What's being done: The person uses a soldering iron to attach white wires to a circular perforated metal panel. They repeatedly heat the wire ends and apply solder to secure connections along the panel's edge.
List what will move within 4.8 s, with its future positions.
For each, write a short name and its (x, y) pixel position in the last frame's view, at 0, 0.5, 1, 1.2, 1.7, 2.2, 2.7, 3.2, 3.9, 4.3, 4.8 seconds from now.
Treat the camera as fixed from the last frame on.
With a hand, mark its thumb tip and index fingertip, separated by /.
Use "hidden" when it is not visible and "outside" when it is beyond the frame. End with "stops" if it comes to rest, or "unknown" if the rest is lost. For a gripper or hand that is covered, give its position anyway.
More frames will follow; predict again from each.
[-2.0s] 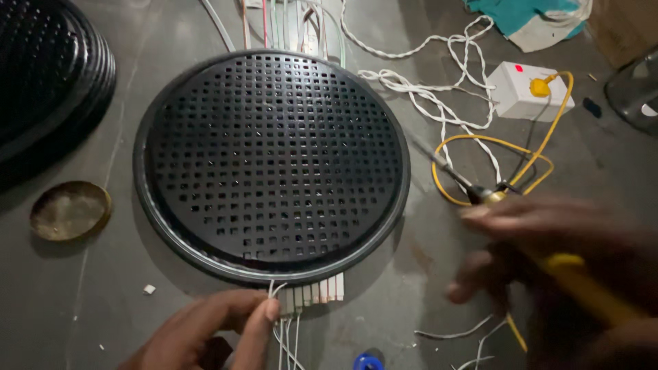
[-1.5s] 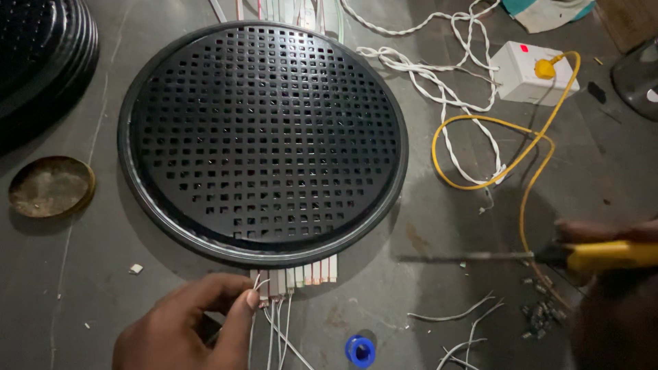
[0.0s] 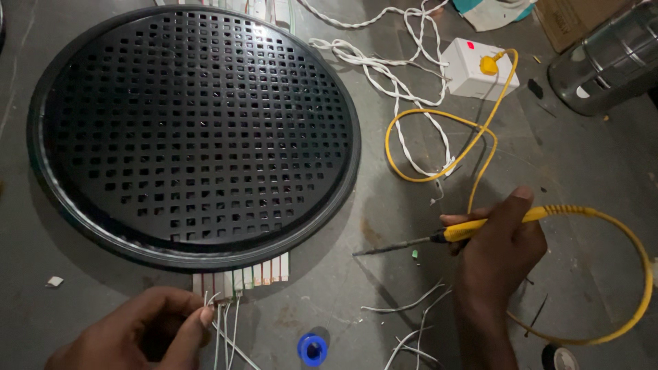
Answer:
yellow soldering iron: (461, 231) (482, 233) (479, 232) (476, 233) (473, 232) (470, 233) (466, 233) (444, 238) (358, 264) (350, 265) (345, 265)
short white wire: (208, 304) (225, 307) (236, 312) (238, 313) (246, 313) (251, 312) (254, 308) (256, 303) (259, 298) stops
left hand: (201, 316)/(195, 309) (220, 323)/(217, 329) (230, 329)/(224, 331) (234, 327)/(228, 327) (242, 324)/(240, 336) (243, 324)/(246, 333) (248, 316)/(247, 319) (253, 308)/(252, 324) (255, 302)/(258, 323) stops
right hand: (529, 189)/(475, 217) (561, 192)/(510, 219) (559, 191)/(510, 215) (559, 187)/(507, 212) (558, 182)/(500, 215) (553, 181)/(498, 212) (549, 179)/(493, 212) (535, 190)/(479, 214) (435, 205)/(396, 236) (422, 210)/(377, 246) (408, 210)/(373, 241)

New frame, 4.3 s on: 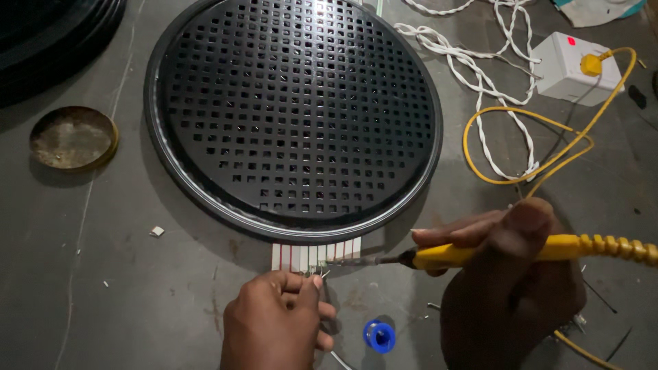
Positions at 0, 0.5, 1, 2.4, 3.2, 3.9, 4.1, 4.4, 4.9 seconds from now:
yellow soldering iron: (431, 257) (423, 256) (420, 253) (445, 250) (450, 247) (442, 251) (438, 251) (426, 255) (510, 244)
left hand: (316, 279)/(317, 301) (317, 280)/(318, 296) (317, 279)/(318, 297) (322, 278)/(321, 300) (311, 280)/(313, 291) (319, 274)/(305, 287) (319, 276)/(307, 287) (323, 276)/(306, 281) (323, 279)/(304, 276)
right hand: (536, 209)/(463, 241) (515, 208)/(458, 236) (509, 207)/(454, 234) (554, 201)/(485, 229) (558, 193)/(479, 228) (552, 194)/(474, 231) (545, 191)/(471, 234) (521, 201)/(468, 227) (635, 204)/(565, 226)

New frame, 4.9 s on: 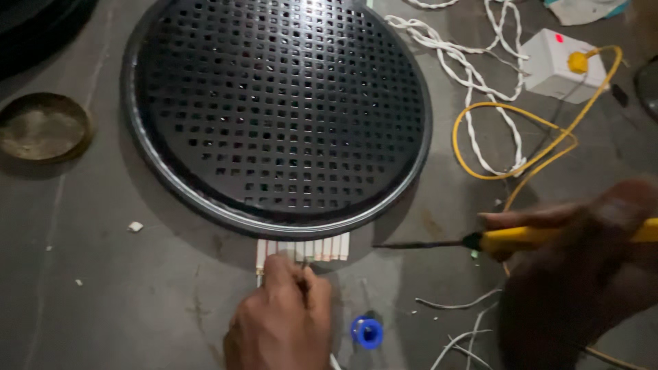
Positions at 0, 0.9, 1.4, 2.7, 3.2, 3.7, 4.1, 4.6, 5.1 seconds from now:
yellow soldering iron: (499, 241) (529, 235) (481, 242) (410, 248) (412, 249) (407, 251) (432, 248) (454, 244) (535, 234)
short white wire: (306, 265) (311, 262) (310, 262) (305, 264) (306, 263) (306, 264) (306, 265) (307, 264) (303, 282)
left hand: (311, 275)/(292, 273) (300, 276)/(284, 279) (309, 272)/(291, 276) (313, 278)/(296, 280) (310, 283)/(298, 285) (310, 281)/(297, 284) (309, 281)/(297, 288) (312, 274)/(294, 280) (292, 306)/(279, 296)
right hand: (623, 201)/(553, 222) (641, 191)/(557, 222) (611, 196)/(516, 235) (507, 198)/(442, 228) (512, 195)/(444, 230) (499, 204)/(443, 229) (555, 197)/(472, 234) (581, 198)/(487, 236) outside/(596, 221)

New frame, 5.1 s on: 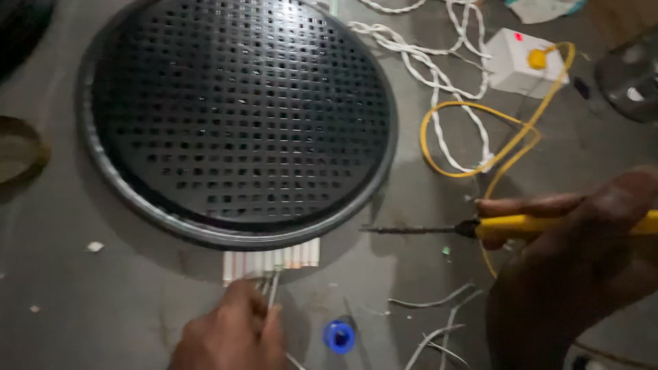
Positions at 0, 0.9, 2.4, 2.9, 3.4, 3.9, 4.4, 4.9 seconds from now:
yellow soldering iron: (493, 228) (640, 244) (495, 225) (484, 224) (554, 227) (541, 233) (512, 239) (487, 242)
short white wire: (426, 342) (437, 324) (372, 353) (364, 337) (332, 308) (278, 300) (289, 290) (289, 285)
left hand: (273, 316)/(259, 306) (405, 345)/(396, 329) (330, 351)/(314, 342) (327, 338)/(311, 338) (305, 314)/(290, 320) (266, 308)/(257, 313) (289, 295)/(287, 310) (292, 289)/(291, 302)
right hand: (614, 207)/(550, 212) outside (585, 180)/(520, 208) (565, 177)/(509, 205) outside/(585, 224) outside/(584, 217) (633, 191)/(554, 218) (612, 187)/(533, 216)

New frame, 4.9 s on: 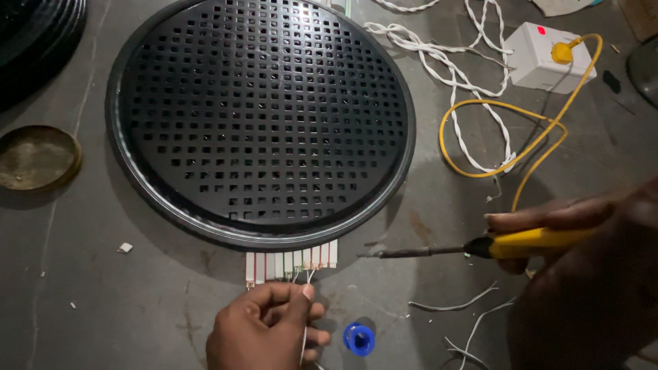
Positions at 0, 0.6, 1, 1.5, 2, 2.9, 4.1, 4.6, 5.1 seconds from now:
yellow soldering iron: (510, 245) (472, 248) (463, 249) (446, 250) (414, 249) (397, 248) (396, 248) (412, 245) (541, 235)
short white wire: (308, 286) (302, 281) (304, 277) (303, 277) (302, 275) stops
left hand: (310, 289)/(309, 302) (296, 287)/(295, 300) (296, 277)/(291, 291) (292, 277)/(289, 295) (292, 270)/(291, 296) (292, 270)/(289, 304) (291, 273)/(287, 305) (292, 274)/(287, 307) (288, 271)/(281, 300)
right hand: (646, 187)/(559, 218) (613, 192)/(520, 239) (597, 177)/(501, 229) (567, 182)/(475, 227) (518, 185)/(449, 225) (476, 196)/(429, 220) (477, 191)/(427, 222) (510, 185)/(449, 219) outside/(585, 214)

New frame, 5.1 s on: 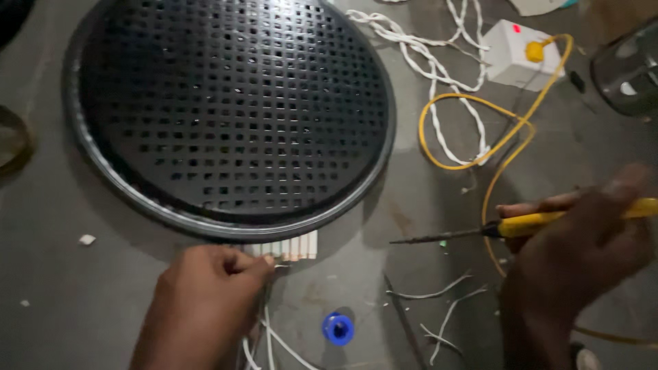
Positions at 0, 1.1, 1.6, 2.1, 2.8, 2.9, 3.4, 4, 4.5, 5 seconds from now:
yellow soldering iron: (514, 226) (497, 222) (398, 231) (385, 230) (389, 229) (389, 229) (380, 232) (381, 235) (384, 234) (392, 235)
right hand: (632, 180)/(555, 206) (610, 174)/(530, 206) (498, 167)/(430, 209) (470, 166)/(414, 206) (479, 167)/(416, 207) (475, 167)/(414, 207) (467, 170)/(409, 206) (468, 174)/(414, 209) (474, 172)/(415, 208) (488, 171)/(423, 212)

